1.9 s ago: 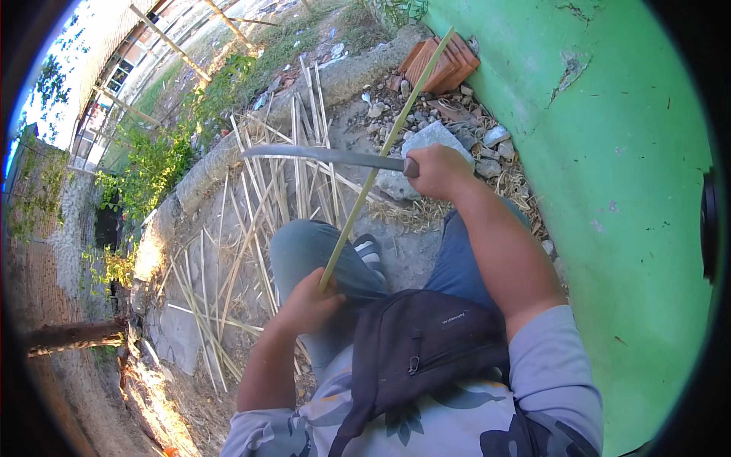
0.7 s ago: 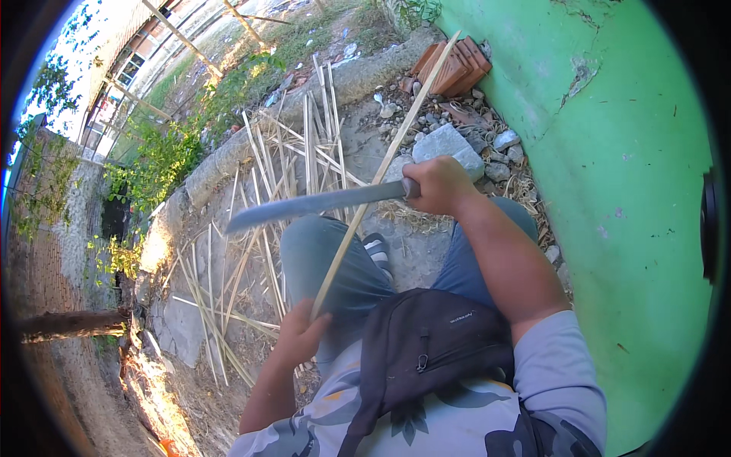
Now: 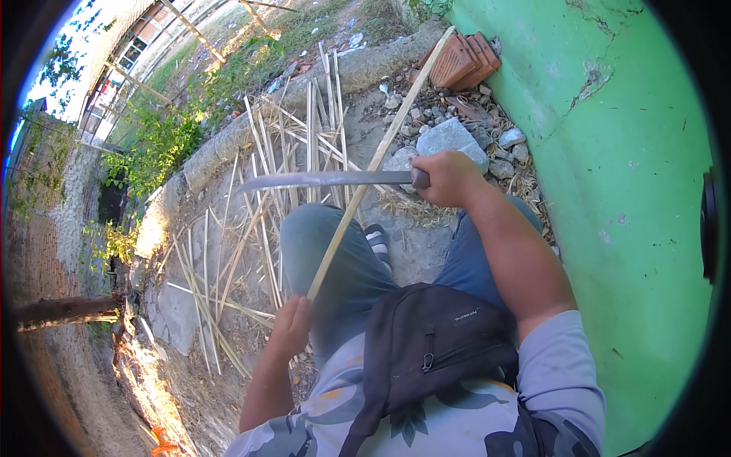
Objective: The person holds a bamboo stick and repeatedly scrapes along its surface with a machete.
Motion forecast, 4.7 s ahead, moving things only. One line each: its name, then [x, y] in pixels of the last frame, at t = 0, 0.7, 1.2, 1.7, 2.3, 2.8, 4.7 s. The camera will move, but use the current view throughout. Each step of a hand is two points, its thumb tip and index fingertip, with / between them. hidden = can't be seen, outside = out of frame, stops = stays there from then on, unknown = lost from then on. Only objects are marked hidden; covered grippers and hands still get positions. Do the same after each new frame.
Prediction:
steel machete with dark handle: [343, 177] [338, 194] [342, 198] [337, 199] [336, 200] [335, 191] [334, 203]
long pale bamboo strip: [373, 166] [377, 169] [367, 183] [363, 174] [370, 177] stops
left hand: [302, 297]/[308, 315] [317, 308]/[317, 306] [306, 313]/[308, 313] [318, 318]/[312, 312] [323, 321]/[317, 310] [314, 308]/[312, 314] [315, 308]/[312, 314]
right hand: [420, 182]/[423, 175] [418, 189]/[419, 181] [419, 192]/[422, 183] [415, 196]/[416, 186] [415, 199]/[417, 189] stops

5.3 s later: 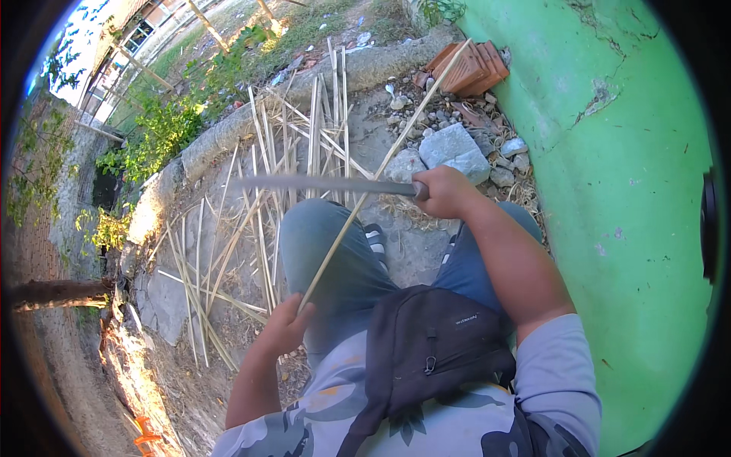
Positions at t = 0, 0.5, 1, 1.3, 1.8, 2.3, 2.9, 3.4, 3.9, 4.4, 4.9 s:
steel machete with dark handle: [340, 184] [339, 181] [348, 175] [331, 207] [340, 194] [347, 179] [358, 97] [360, 102] [348, 111] [331, 204] [337, 174]
long pale bamboo strip: [378, 174] [374, 176] [379, 176] [377, 178] [380, 178] [379, 178] [398, 163] [366, 163] [313, 126] [373, 139] [373, 143]
left hand: [312, 304]/[307, 311] [315, 302]/[312, 309] [316, 306]/[310, 310] [312, 308]/[307, 311] [313, 307]/[308, 311] [312, 306]/[310, 309] [311, 301]/[322, 311] [312, 297]/[324, 299] [307, 278]/[306, 279] [328, 281]/[311, 256] [326, 279]/[312, 269]
right hand: [417, 198]/[419, 193] [416, 197]/[416, 192] [423, 195]/[424, 189] [414, 201]/[414, 195] [423, 194]/[424, 189] [424, 190]/[426, 185] [424, 169]/[431, 161] [426, 166]/[434, 159] [422, 171]/[429, 163] [410, 202]/[410, 193] [415, 194]/[416, 187]

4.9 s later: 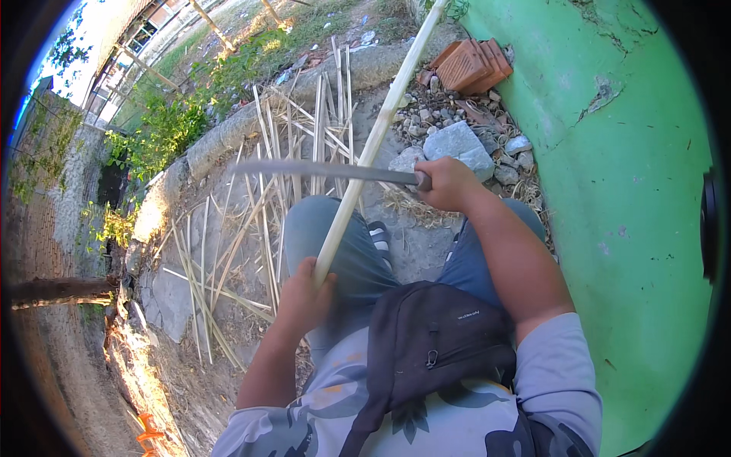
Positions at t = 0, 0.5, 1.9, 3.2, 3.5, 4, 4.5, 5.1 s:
steel machete with dark handle: [340, 170] [341, 156] [375, 100] [344, 148] [349, 141] [356, 121] [357, 111] [372, 90]
right hand: [417, 190]/[419, 183] [416, 184]/[419, 175] [432, 161]/[433, 154] [423, 176]/[424, 170] [425, 175]/[429, 170] [429, 165]/[430, 160] [427, 161]/[431, 156] [435, 153]/[439, 148]

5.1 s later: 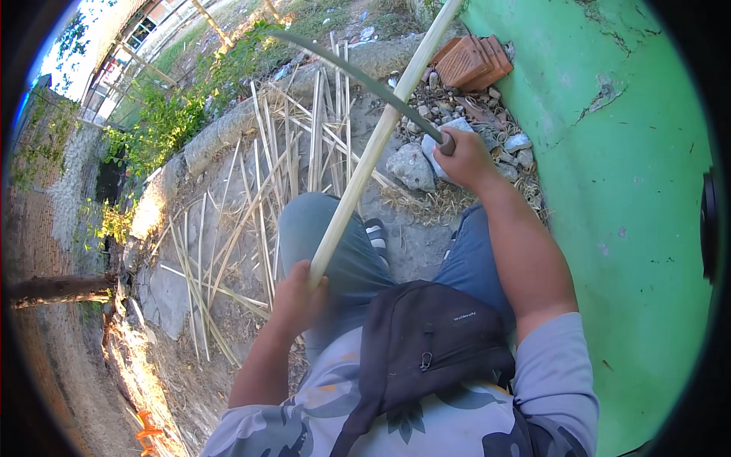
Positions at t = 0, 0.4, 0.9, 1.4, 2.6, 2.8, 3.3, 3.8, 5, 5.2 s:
steel machete with dark handle: [371, 85] [338, 168] [334, 170] [339, 173] [323, 193] [320, 197] [322, 210] [328, 202] [339, 151] [337, 170]
long pale bamboo strip: [382, 135] [374, 139] [377, 133] [380, 134] [371, 137] [367, 140] [376, 137] [383, 140] [364, 150] [372, 153]
left hand: [322, 280]/[310, 265] [325, 276]/[310, 264] [311, 272]/[314, 276] [320, 268]/[318, 270] [320, 270]/[317, 271] [319, 270]/[316, 269] [320, 272]/[316, 270] [321, 272]/[317, 270] [307, 309]/[295, 301] [311, 311]/[299, 304]
right hand: [435, 150]/[439, 145] [425, 175]/[425, 165] [422, 179]/[425, 170] [420, 190]/[420, 182] [408, 198]/[406, 190] [405, 200]/[405, 193] [407, 199]/[408, 192] [411, 192]/[413, 185] [424, 175]/[425, 165] [426, 171]/[427, 161]

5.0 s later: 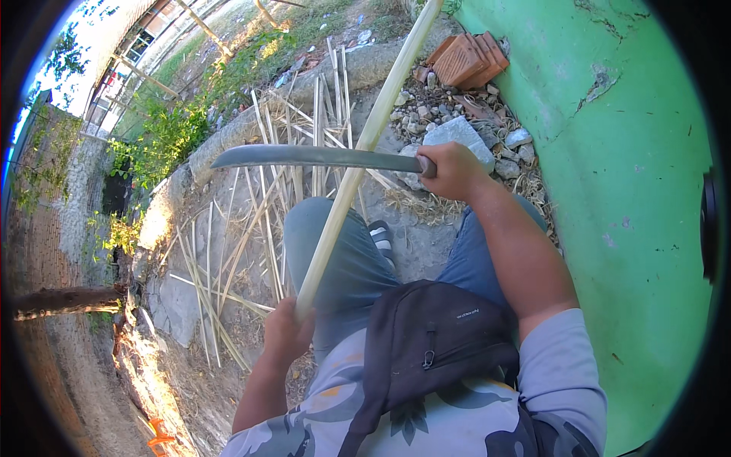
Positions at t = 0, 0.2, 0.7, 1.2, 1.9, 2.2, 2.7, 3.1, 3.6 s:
steel machete with dark handle: [337, 157] [336, 175] [347, 134] [349, 126] [338, 173] [361, 110] [404, 63] [380, 66] [404, 65]
long pale bamboo strip: [362, 154] [370, 156] [377, 158] [377, 159] [373, 159] [382, 156] [390, 163] [398, 168] [390, 181]
left hand: [312, 313]/[301, 305] [316, 315]/[305, 307] [314, 321]/[305, 314] [310, 327]/[302, 318] [315, 327]/[309, 319] [317, 322]/[308, 313] [318, 323]/[307, 313] [329, 317]/[306, 297] [356, 266]/[353, 246]
right hand: [421, 175]/[422, 166] [423, 171]/[424, 162] [428, 164]/[430, 158] [426, 164]/[430, 158] [423, 173]/[427, 167] [431, 161]/[434, 156] [421, 158]/[413, 143] [412, 167]/[402, 155] [409, 169]/[395, 157]

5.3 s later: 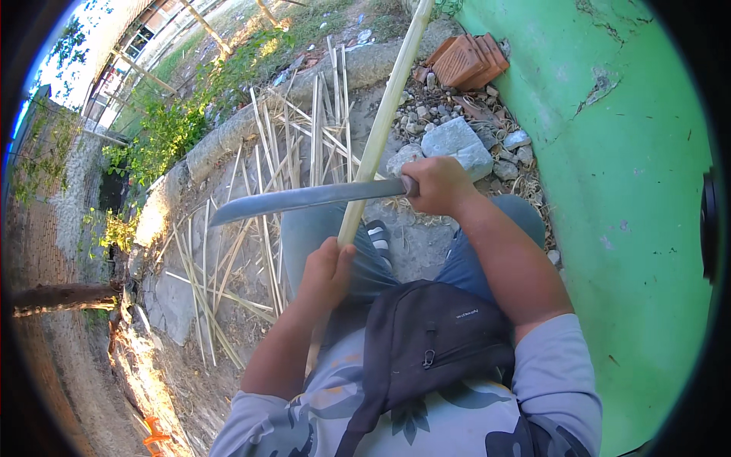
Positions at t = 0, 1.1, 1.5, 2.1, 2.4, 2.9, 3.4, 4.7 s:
steel machete with dark handle: [323, 194] [326, 181] [326, 195] [340, 146] [328, 197] [332, 191] [332, 201] [341, 132]
right hand: [409, 187]/[412, 181] [413, 182]/[414, 177] [412, 183]/[414, 178] [417, 179]/[420, 174] [412, 182]/[416, 175] [414, 181]/[416, 173] [413, 181]/[416, 173] [418, 167]/[423, 160]

